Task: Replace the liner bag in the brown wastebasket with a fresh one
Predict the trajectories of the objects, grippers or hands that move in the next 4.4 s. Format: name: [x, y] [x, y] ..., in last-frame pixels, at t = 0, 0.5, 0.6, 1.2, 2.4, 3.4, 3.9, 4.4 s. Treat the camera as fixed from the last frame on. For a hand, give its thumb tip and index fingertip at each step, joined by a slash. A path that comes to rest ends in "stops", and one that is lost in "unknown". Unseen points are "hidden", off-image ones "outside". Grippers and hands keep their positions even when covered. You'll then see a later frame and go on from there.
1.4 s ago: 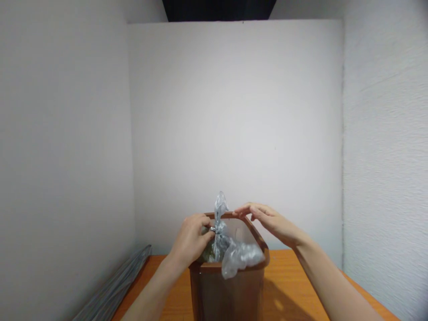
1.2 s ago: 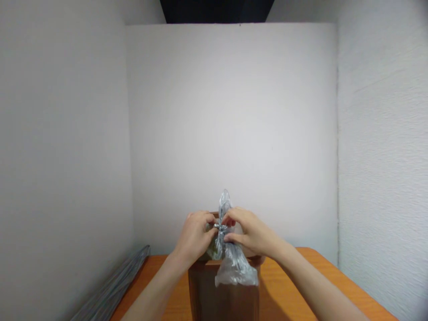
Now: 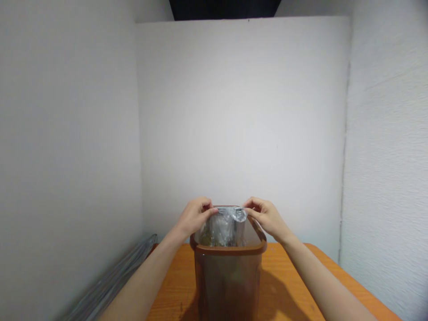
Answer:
clear gray plastic bag with trash: [224, 231] [226, 229] [226, 228] [224, 225] [229, 238] [227, 247] [219, 237] [220, 236]
left hand: [219, 211]/[211, 216] [223, 212]/[218, 215] [220, 206]/[216, 213] [199, 197]/[199, 205] [192, 234]/[194, 240] [190, 219]/[188, 219] unknown
right hand: [243, 210]/[242, 212] [242, 208]/[244, 211] [245, 208]/[246, 211] [255, 205]/[252, 207] [273, 235]/[277, 241] [252, 215]/[254, 220] [241, 207]/[242, 212] [260, 218]/[263, 227]

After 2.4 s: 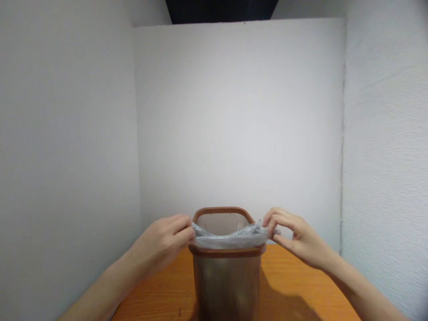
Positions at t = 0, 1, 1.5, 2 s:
clear gray plastic bag with trash: [227, 241] [226, 250] [218, 239] [219, 238]
left hand: [188, 237]/[191, 243] [187, 222]/[185, 222] unknown
right hand: [270, 238]/[274, 244] [250, 217]/[252, 222] [240, 209]/[241, 214] [259, 220]/[261, 229]

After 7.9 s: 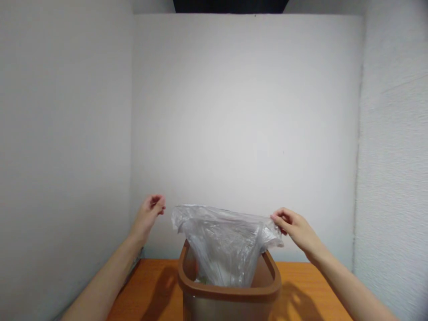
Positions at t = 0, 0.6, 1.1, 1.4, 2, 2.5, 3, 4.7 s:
clear gray plastic bag with trash: [224, 243] [225, 240] [226, 247] [229, 255] [232, 252] [229, 252] [222, 247] [348, 297]
brown wastebasket: [229, 294] [229, 294] [229, 294] [229, 294] [229, 294] [229, 294] [229, 294] [226, 308]
left hand: [166, 201]/[164, 202] [194, 212]/[201, 208] [199, 193]/[192, 211] [240, 231]/[232, 222] [236, 233]/[232, 240] [238, 204]/[239, 216] [217, 199]/[213, 204] [200, 253]/[197, 266]
right hand: [272, 216]/[274, 224] [265, 220]/[254, 215] [266, 201]/[275, 218] [233, 222]/[229, 214] [253, 217]/[241, 225] [244, 228]/[233, 215] [267, 267]/[247, 250] [336, 263]/[340, 257]

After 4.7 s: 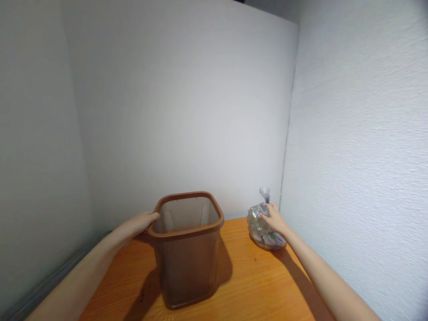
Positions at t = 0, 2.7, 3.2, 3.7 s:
clear gray plastic bag with trash: [265, 226] [262, 237] stops
brown wastebasket: [188, 250] [206, 276] [208, 269] [201, 285]
white wipe: hidden hidden [196, 261] [219, 307]
left hand: [165, 216]/[162, 226] [179, 300]/[168, 270] [169, 309]/[161, 281] [164, 276]/[189, 240]

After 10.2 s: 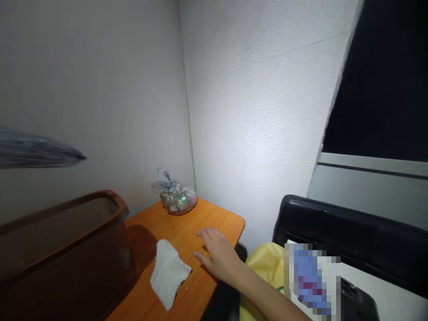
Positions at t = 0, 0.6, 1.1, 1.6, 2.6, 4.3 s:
empty gray plastic liner bag: hidden outside [4, 219] outside outside [33, 253]
right hand: [198, 252]/[197, 239] [166, 219]/[162, 203] [104, 182]/[106, 178] [1, 157]/[6, 146] [27, 123]/[36, 124] unknown

